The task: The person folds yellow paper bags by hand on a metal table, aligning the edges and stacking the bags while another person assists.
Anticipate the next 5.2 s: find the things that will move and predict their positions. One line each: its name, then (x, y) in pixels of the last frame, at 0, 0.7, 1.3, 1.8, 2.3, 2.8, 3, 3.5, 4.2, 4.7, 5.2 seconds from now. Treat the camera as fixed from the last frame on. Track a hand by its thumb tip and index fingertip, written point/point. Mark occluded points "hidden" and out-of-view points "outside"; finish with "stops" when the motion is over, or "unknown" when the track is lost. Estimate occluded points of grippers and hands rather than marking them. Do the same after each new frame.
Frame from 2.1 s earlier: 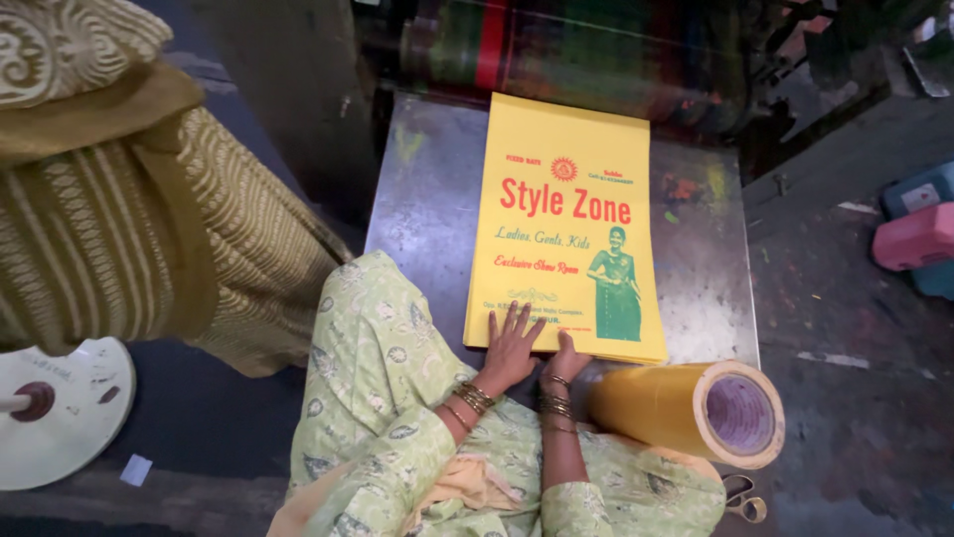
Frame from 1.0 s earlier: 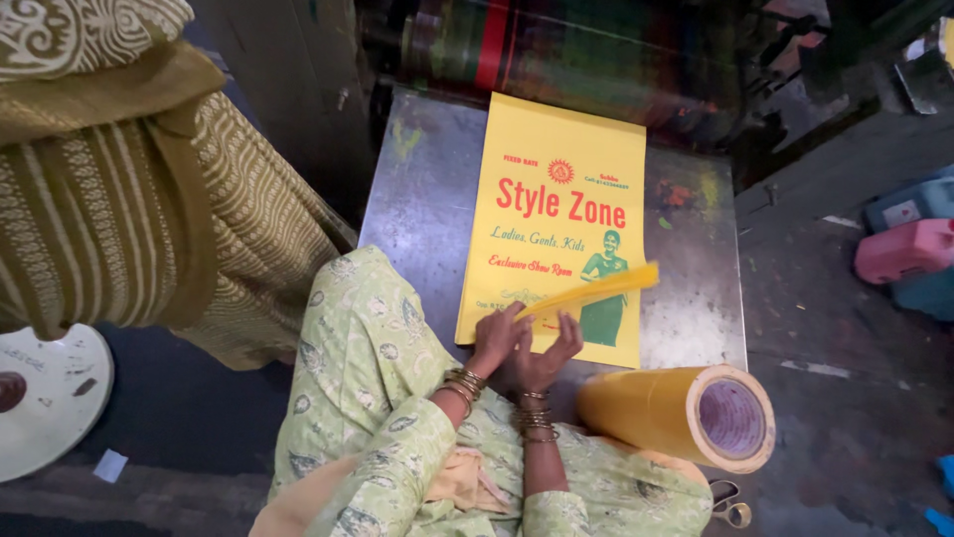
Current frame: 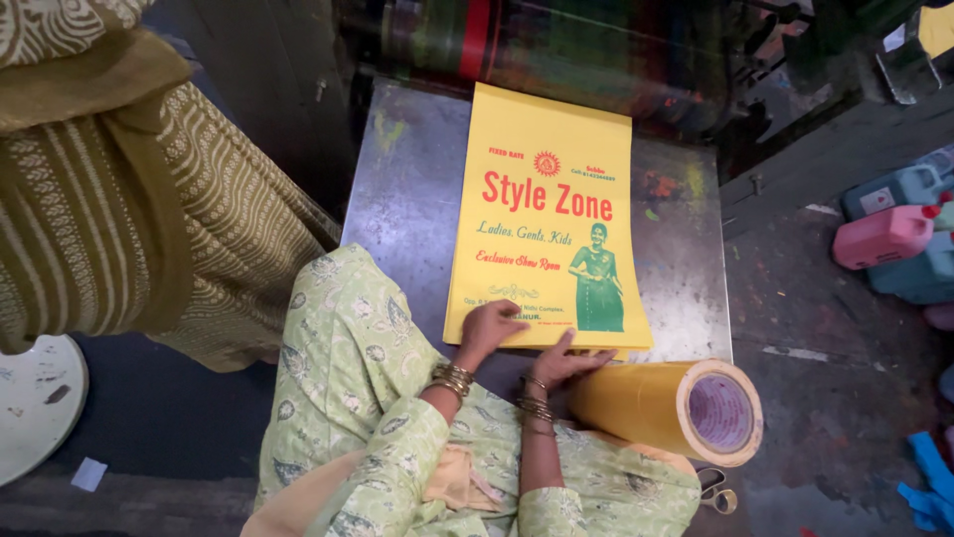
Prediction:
left hand: (524, 320)/(514, 311) (519, 342)/(513, 296) (484, 289)/(448, 275) (470, 291)/(453, 278) (470, 289)/(455, 277) (485, 282)/(450, 260) (486, 250)/(461, 227) (488, 251)/(458, 218) (468, 251)/(461, 218) (474, 252)/(458, 216) (485, 253)/(461, 216)
right hand: (580, 333)/(612, 343) (538, 318)/(586, 317) (547, 312)/(597, 312) (547, 311)/(599, 313) (550, 315)/(595, 318) (532, 313)/(579, 310) (532, 314)/(579, 311) (532, 314)/(579, 311) (529, 315)/(570, 306) (513, 316)/(548, 299) (509, 316)/(546, 299)

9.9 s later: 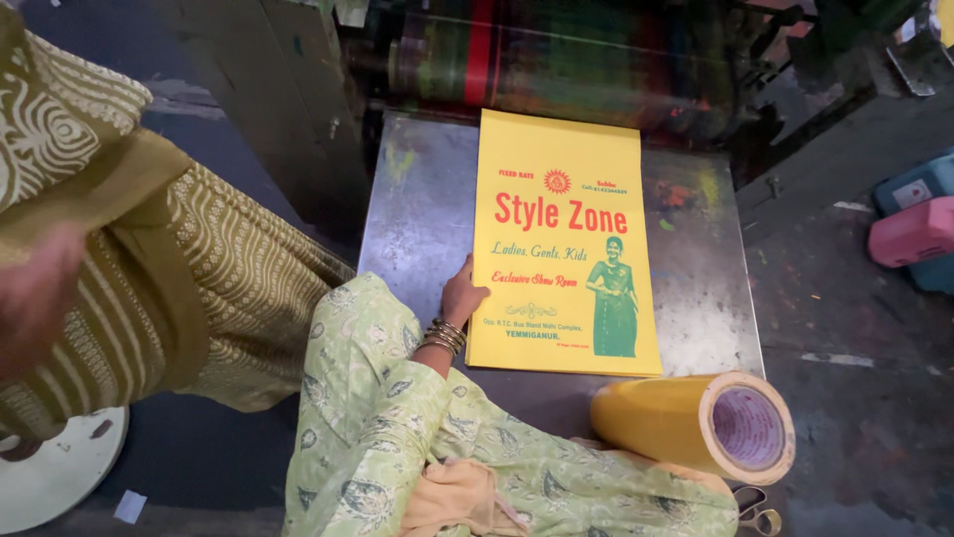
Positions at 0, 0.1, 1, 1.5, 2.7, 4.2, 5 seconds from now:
right hand: (682, 439)/(684, 428) (677, 443)/(680, 432) (602, 441)/(606, 426) (383, 486)/(367, 453) (257, 511)/(204, 470) (527, 373)/(551, 344) (521, 370)/(551, 336)

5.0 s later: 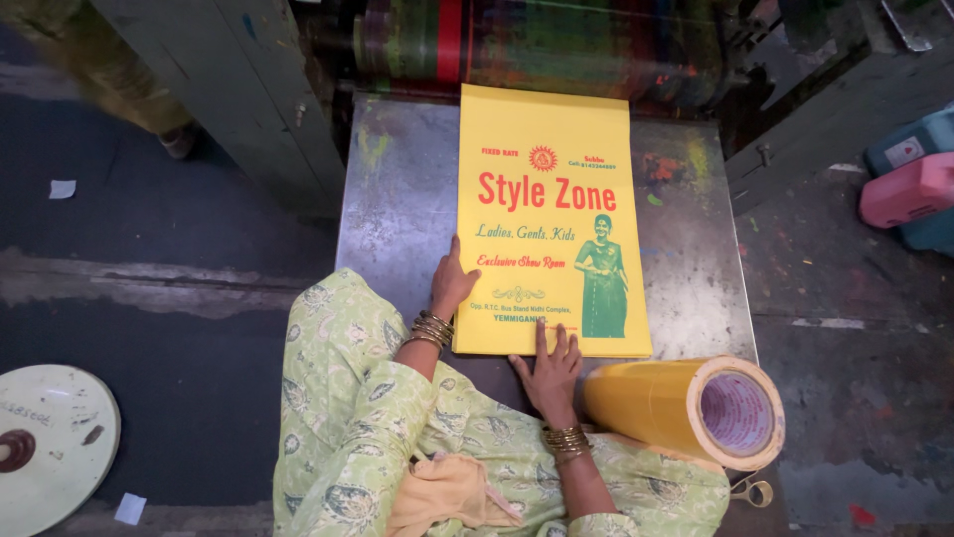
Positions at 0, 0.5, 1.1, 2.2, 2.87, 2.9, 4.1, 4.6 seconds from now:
left hand: (479, 273)/(453, 234) (474, 282)/(447, 238) (490, 297)/(503, 273) (494, 275)/(494, 293) (522, 304)/(504, 297) (519, 302)/(504, 298) (527, 300)/(498, 297) (512, 292)/(490, 296)
right hand: (512, 357)/(542, 321) (552, 326)/(611, 319) (545, 324)/(608, 313) (547, 324)/(603, 314) (544, 322)/(557, 294) (547, 322)/(555, 294) (502, 332)/(510, 313) (545, 323)/(589, 309)

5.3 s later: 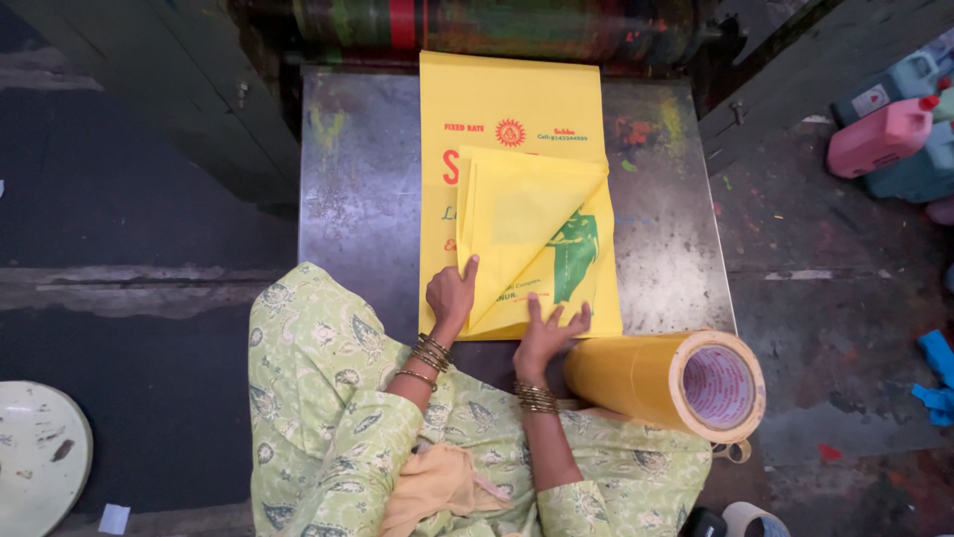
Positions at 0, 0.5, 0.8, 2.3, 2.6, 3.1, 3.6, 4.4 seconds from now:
left hand: (477, 259)/(459, 283) (504, 279)/(474, 283) (499, 280)/(475, 280) (478, 263)/(462, 270) (476, 263)/(464, 266) (473, 266)/(467, 267) (479, 263)/(465, 274) (484, 260)/(470, 280)
right hand: (527, 295)/(585, 293) (516, 276)/(528, 252) (523, 272)/(517, 252) (533, 297)/(590, 293) (523, 302)/(575, 286) (471, 309)/(490, 274) (521, 298)/(558, 279) (470, 315)/(492, 283)

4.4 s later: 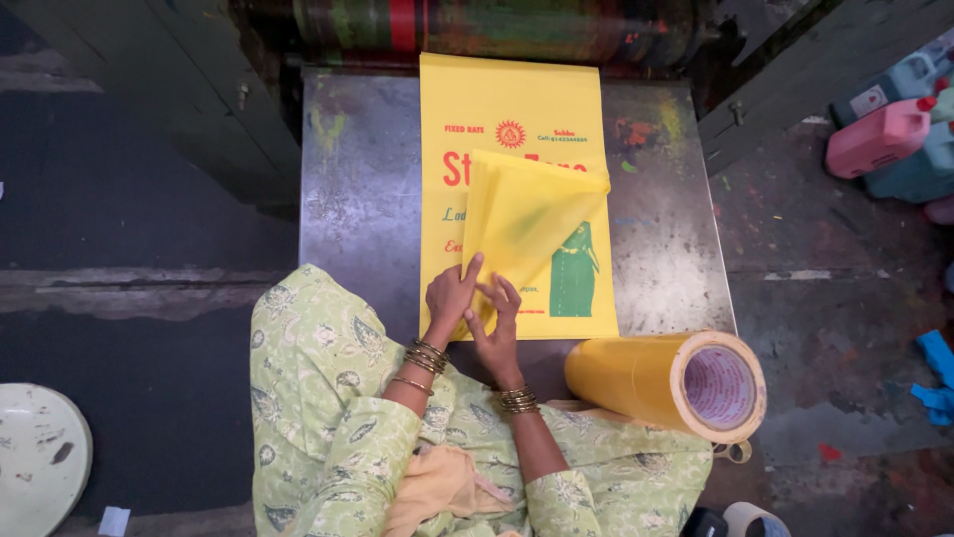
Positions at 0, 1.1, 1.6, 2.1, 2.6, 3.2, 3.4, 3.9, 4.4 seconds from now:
left hand: (481, 259)/(467, 280) (484, 264)/(463, 278) (498, 276)/(465, 286) (485, 264)/(466, 276) stops
right hand: (468, 315)/(489, 283) (501, 299)/(549, 284) (491, 304)/(501, 287) (526, 301)/(575, 288) (529, 301)/(578, 290) (538, 308)/(577, 288) (526, 310)/(568, 290) (535, 294)/(575, 288) (511, 282)/(551, 270)

